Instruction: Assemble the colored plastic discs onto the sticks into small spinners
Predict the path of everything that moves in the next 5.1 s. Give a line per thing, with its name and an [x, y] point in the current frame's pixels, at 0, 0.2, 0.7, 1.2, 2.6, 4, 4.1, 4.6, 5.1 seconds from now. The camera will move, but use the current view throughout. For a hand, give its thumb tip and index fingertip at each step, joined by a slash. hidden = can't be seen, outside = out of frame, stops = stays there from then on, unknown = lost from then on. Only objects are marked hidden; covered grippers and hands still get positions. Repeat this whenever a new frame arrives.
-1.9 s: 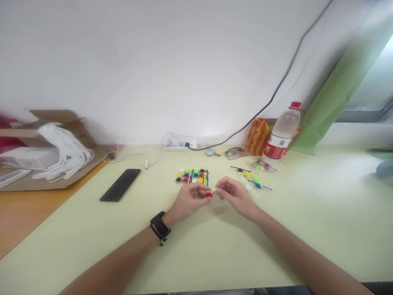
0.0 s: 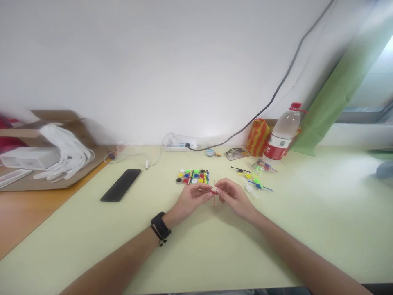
red spinner: [214, 193] [213, 193] [212, 190] [213, 191] [211, 190] [229, 185] [229, 185] [225, 194] [223, 197]
black spinner: [240, 170] [240, 170] [240, 170] [240, 170] [240, 170] [240, 170] [238, 170] [226, 187] [224, 187]
yellow spinner: [248, 175] [248, 175] [248, 175] [248, 175] [248, 175] hidden hidden [233, 187] [233, 187]
green spinner: [254, 180] [254, 180] [254, 180] [254, 180] [254, 180] hidden hidden [238, 188] [241, 188]
blue spinner: [258, 186] [258, 186] [258, 186] [258, 186] [258, 186] hidden hidden [253, 186] [250, 186]
left hand: [214, 195]/[214, 190] [213, 195]/[213, 189] [211, 193]/[210, 187] [211, 193]/[211, 188] [210, 191]/[210, 186] [213, 194]/[212, 191] [212, 194]/[212, 191] [212, 194]/[212, 193] [217, 204]/[219, 197]
right hand: [217, 190]/[215, 189] [219, 191]/[218, 173] [222, 184]/[228, 196] [216, 193]/[216, 191] [227, 183]/[239, 204] [237, 179]/[238, 168] [235, 183]/[235, 172] [229, 195]/[225, 190] [252, 196]/[247, 183]

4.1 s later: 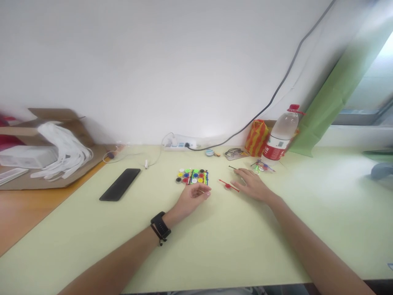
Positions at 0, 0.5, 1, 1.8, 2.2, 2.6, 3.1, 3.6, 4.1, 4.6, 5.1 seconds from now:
red spinner: [228, 185] [224, 194] [223, 196] [223, 196] [220, 207] [213, 210] [211, 208] [207, 212] [206, 211] [207, 209] [202, 207]
black spinner: [237, 170] [225, 186] [223, 186] [221, 187] [219, 199] [211, 201] [210, 204] [206, 205] [204, 205] [201, 205] [205, 203]
yellow spinner: hidden [232, 187] [232, 187] [227, 187] [226, 204] [217, 204] [219, 205] [214, 210] [212, 208] [210, 206] [213, 206]
green spinner: hidden [238, 188] [240, 188] [234, 185] [228, 197] [222, 202] [224, 203] [217, 205] [217, 204] [217, 204] [221, 204]
blue spinner: hidden [252, 186] [249, 186] [239, 188] [234, 200] [234, 205] [233, 206] [225, 205] [222, 204] [220, 202] [229, 204]
white spinner: hidden hidden [246, 193] hidden hidden [235, 210] [232, 204] hidden hidden hidden hidden
left hand: [212, 194]/[212, 191] [212, 194]/[212, 193] [217, 204]/[218, 196] [218, 214]/[222, 203] [220, 212]/[222, 198] [221, 219]/[219, 195] [220, 214]/[225, 203] [223, 222]/[225, 204] [219, 219]/[221, 206] [216, 218]/[215, 206] [210, 210]/[217, 205]
right hand: [234, 183]/[234, 172] [228, 195]/[224, 190] [251, 196]/[246, 183] [233, 200]/[227, 179] [229, 210]/[221, 200] [227, 215]/[217, 195] [239, 213]/[236, 207] [224, 221]/[223, 208] [227, 209]/[226, 207] [228, 208]/[231, 207] [226, 213]/[223, 205]

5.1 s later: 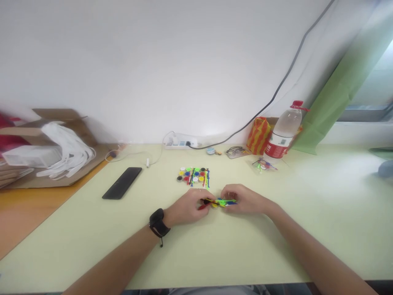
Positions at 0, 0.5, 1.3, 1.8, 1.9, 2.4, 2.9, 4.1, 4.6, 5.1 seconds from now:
white spinner: hidden hidden [247, 211] [239, 206] [237, 204] stops
clear plastic bag: hidden hidden hidden hidden hidden hidden hidden [204, 138] [206, 174] [201, 171]
left hand: [210, 208]/[218, 203] [213, 208]/[216, 202] [215, 210]/[217, 202] [216, 209]/[222, 197] [217, 208]/[224, 200] [212, 192]/[214, 181] [211, 142]/[209, 139] [200, 147]/[198, 135] [196, 166]/[192, 167] [206, 166]/[197, 171]
right hand: [227, 211]/[224, 203] [231, 206]/[227, 201] [237, 213]/[236, 202] [244, 212]/[240, 204] [240, 210]/[234, 203] [237, 193]/[235, 187] [248, 150]/[244, 147] [216, 152]/[211, 145] [226, 169]/[218, 166] [217, 171]/[207, 153]

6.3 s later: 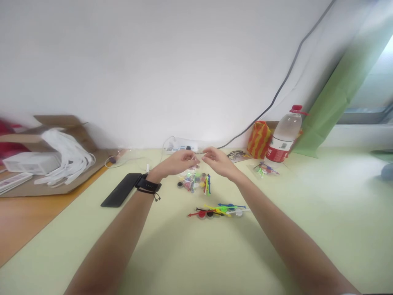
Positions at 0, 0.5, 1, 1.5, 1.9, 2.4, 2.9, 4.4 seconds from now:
left hand: [202, 161]/[196, 166] [200, 164]/[196, 166] [200, 163]/[195, 166] [203, 162]/[206, 165] [208, 157]/[205, 170] [205, 150]/[209, 158] [213, 179]/[221, 152] [204, 176]/[207, 156]
right hand: [203, 158]/[203, 154] [204, 158]/[204, 155] [206, 161]/[204, 159] [203, 168]/[197, 169] [204, 173]/[191, 168] [207, 163]/[191, 162] [217, 141]/[205, 156] [238, 214]/[229, 202]

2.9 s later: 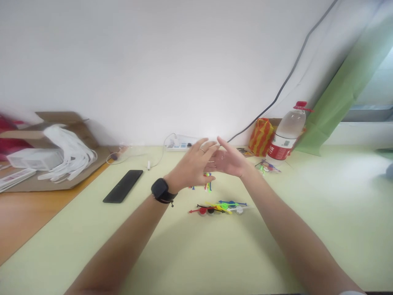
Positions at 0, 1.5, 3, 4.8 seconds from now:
green spinner: [225, 206] [225, 206] [214, 159] [191, 178]
blue spinner: [232, 202] [232, 202] [216, 153] [199, 176]
left hand: [214, 176]/[223, 149] [204, 173]/[208, 153] [202, 158]/[213, 159] [201, 158]/[211, 155]
right hand: [218, 137]/[206, 153] [239, 211]/[229, 199] [223, 156]/[220, 155] [219, 199]/[214, 201]

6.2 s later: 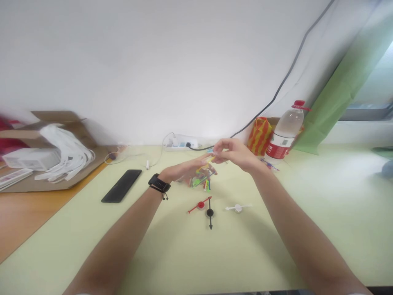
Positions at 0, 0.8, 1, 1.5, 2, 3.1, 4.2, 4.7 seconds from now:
red spinner: [201, 205] [201, 205] [201, 205] [202, 206] [207, 171] [214, 189] [233, 149] [235, 144]
yellow spinner: [207, 165] [196, 175] [188, 174] [188, 175] [187, 176] [179, 202] [220, 184] [218, 191]
green spinner: [196, 181] [201, 173] [195, 172] [195, 173] [194, 174] [182, 195] [215, 179] [216, 183]
blue spinner: [202, 177] [203, 180] [197, 175] [197, 175] [196, 180] [188, 198] [222, 177] [222, 182]
clear plastic bag: [198, 175] [198, 173] [194, 170] [193, 171] [193, 173] [185, 200] [218, 177] [220, 182]
left hand: [208, 163]/[217, 155] [205, 160]/[213, 153] [200, 157]/[208, 150] [198, 153]/[208, 149] [199, 155]/[210, 151] [199, 193]/[209, 193] [221, 168]/[222, 170] [224, 170]/[225, 173]
right hand: [212, 155]/[215, 153] [230, 153]/[227, 160] [216, 186]/[211, 191] [201, 206]/[202, 207] [211, 161]/[213, 160] [218, 193]/[218, 190] [229, 146]/[232, 148] [233, 138]/[235, 147]

